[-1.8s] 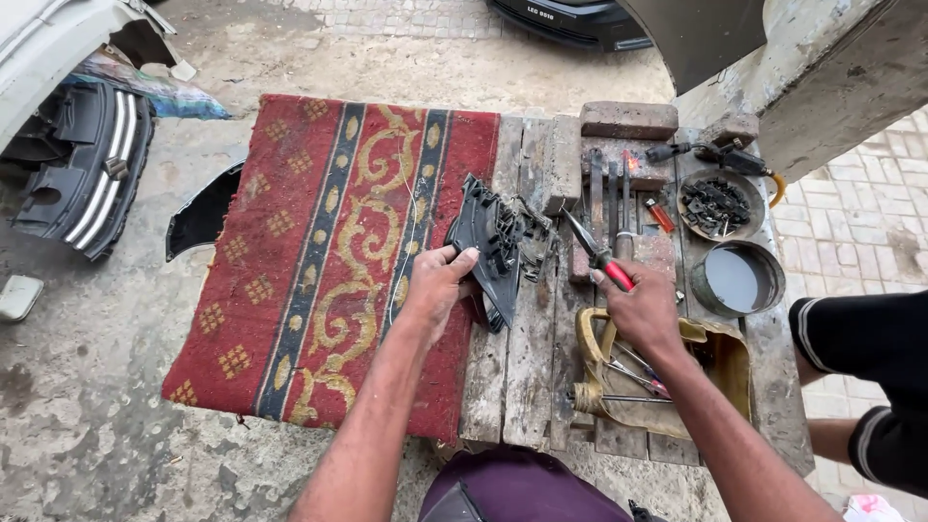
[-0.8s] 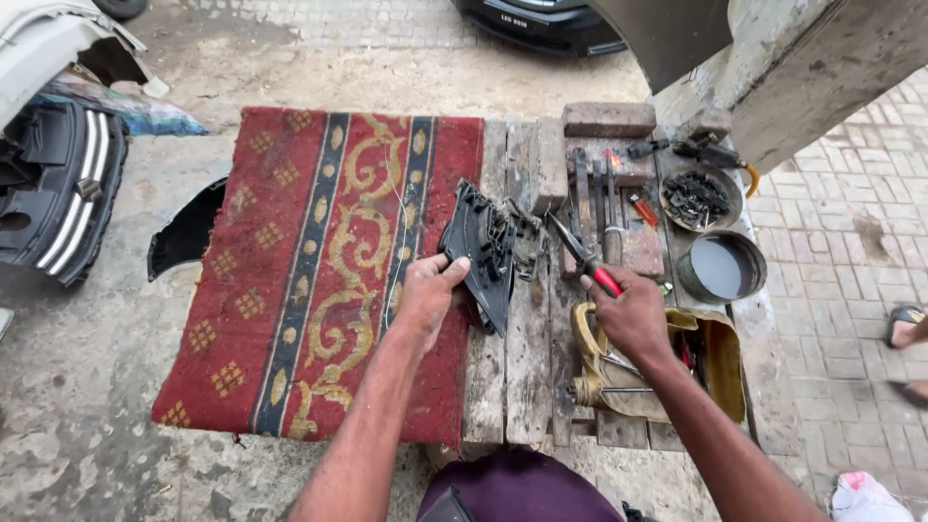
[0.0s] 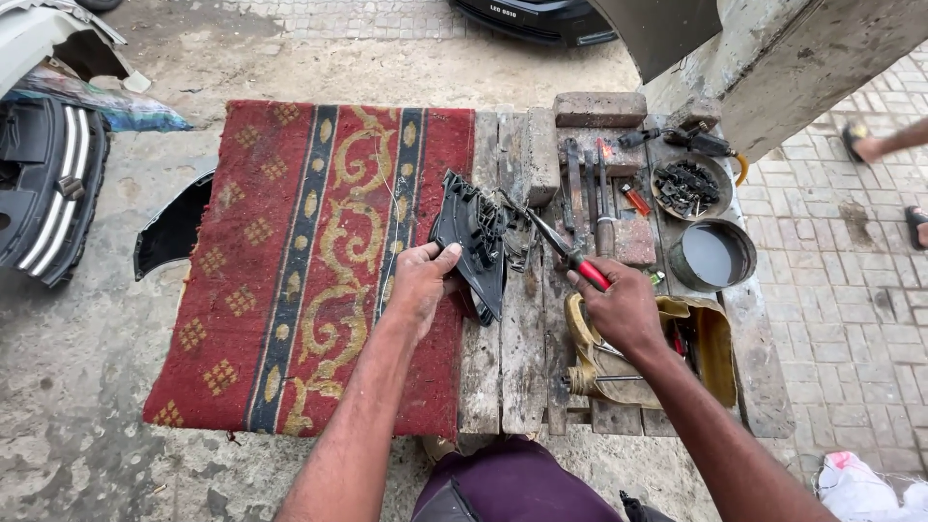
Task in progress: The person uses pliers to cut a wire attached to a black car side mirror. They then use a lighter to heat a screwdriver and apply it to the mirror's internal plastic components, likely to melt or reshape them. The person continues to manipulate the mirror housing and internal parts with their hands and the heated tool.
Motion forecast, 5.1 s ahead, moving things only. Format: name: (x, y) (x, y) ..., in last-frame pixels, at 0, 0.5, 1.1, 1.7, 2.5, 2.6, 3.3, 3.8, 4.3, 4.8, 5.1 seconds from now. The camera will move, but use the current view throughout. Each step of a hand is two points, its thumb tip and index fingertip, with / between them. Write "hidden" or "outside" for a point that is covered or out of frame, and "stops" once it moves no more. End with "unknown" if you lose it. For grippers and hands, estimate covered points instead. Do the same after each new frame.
red-handled needle-nose pliers: (571, 257) (557, 276) (544, 290) (532, 291) (528, 290) (528, 290) (525, 288) (527, 289) (532, 287) (536, 289) (547, 283)
left hand: (447, 249)/(449, 246) (458, 250)/(460, 245) (461, 254)/(463, 249) (457, 253)/(459, 248) (463, 255)/(465, 250) (463, 254)/(465, 249) (460, 257)/(462, 251) (462, 253)/(465, 250) (458, 252)/(462, 251) (462, 250)/(468, 249) (467, 251)/(472, 250)
right hand: (571, 285)/(575, 271) (569, 306)/(563, 283) (569, 309)/(559, 295) (564, 310)/(554, 298) (562, 309)/(553, 299) (564, 310)/(555, 303) (561, 298)/(553, 300) (562, 300)/(552, 298) (571, 304)/(558, 300) (569, 305)/(556, 300) (584, 305)/(564, 290)

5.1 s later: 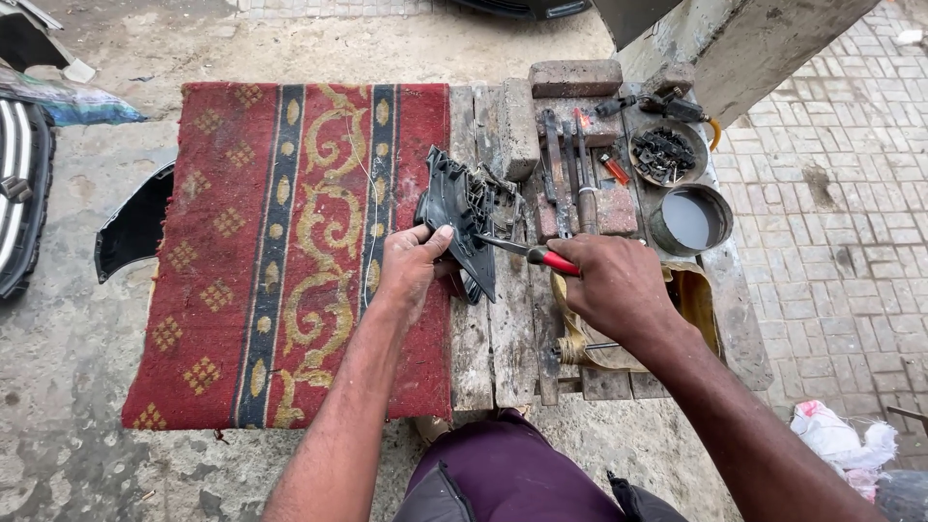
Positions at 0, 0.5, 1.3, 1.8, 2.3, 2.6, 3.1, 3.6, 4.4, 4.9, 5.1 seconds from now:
red-handled needle-nose pliers: (536, 254) (527, 266) (520, 265) (518, 265) (523, 260) (525, 266) (521, 266) (522, 266) (512, 302) (500, 323) (500, 323)
left hand: (453, 227)/(458, 226) (451, 227)/(456, 227) (451, 226)/(456, 225) (448, 227)/(450, 223) (446, 227)/(449, 223) (444, 227)/(449, 225) (447, 225)/(451, 221) (449, 225)/(453, 222) (426, 234)/(429, 232) (446, 227)/(449, 227) (432, 234)/(436, 235)
right hand: (574, 274)/(553, 260) (560, 283)/(541, 262) (560, 279)/(533, 253) (557, 281)/(535, 254) (566, 271)/(537, 249) (569, 285)/(542, 260) (563, 286)/(538, 257) (560, 281)/(536, 253) (510, 320)/(514, 315) (654, 216)/(676, 222) (657, 221)/(675, 241)

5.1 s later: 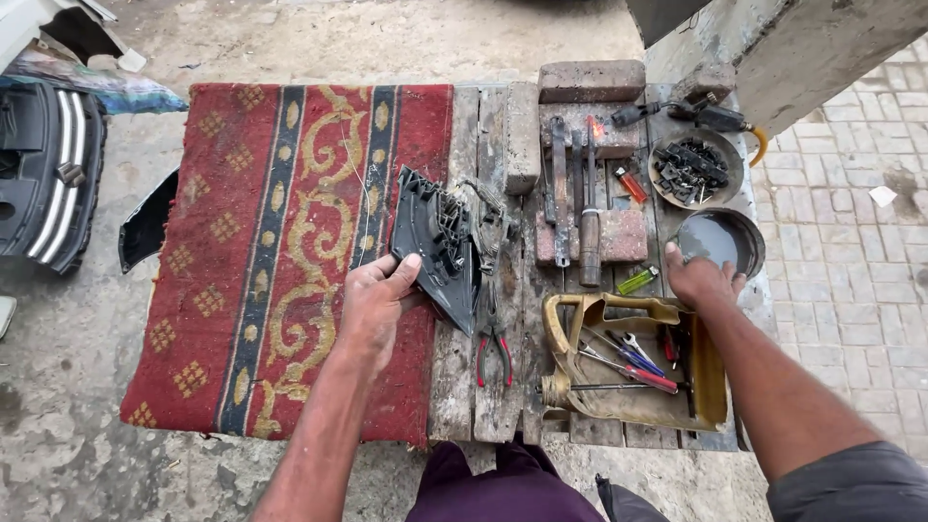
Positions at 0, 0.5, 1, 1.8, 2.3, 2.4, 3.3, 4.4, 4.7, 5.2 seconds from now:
black plastic side mirror housing: (436, 248) (433, 254) (432, 252) (409, 252) (411, 253) (416, 248) (419, 251) (408, 254) (416, 247) (403, 250)
right hand: (671, 247)/(693, 268) (670, 244)/(690, 260) (512, 286)/(500, 250) (440, 333)/(416, 289) (459, 335)/(432, 287) (453, 336)/(427, 290) (452, 359)/(421, 288) (447, 372)/(416, 288) (448, 377)/(411, 294) (371, 342)/(411, 292)

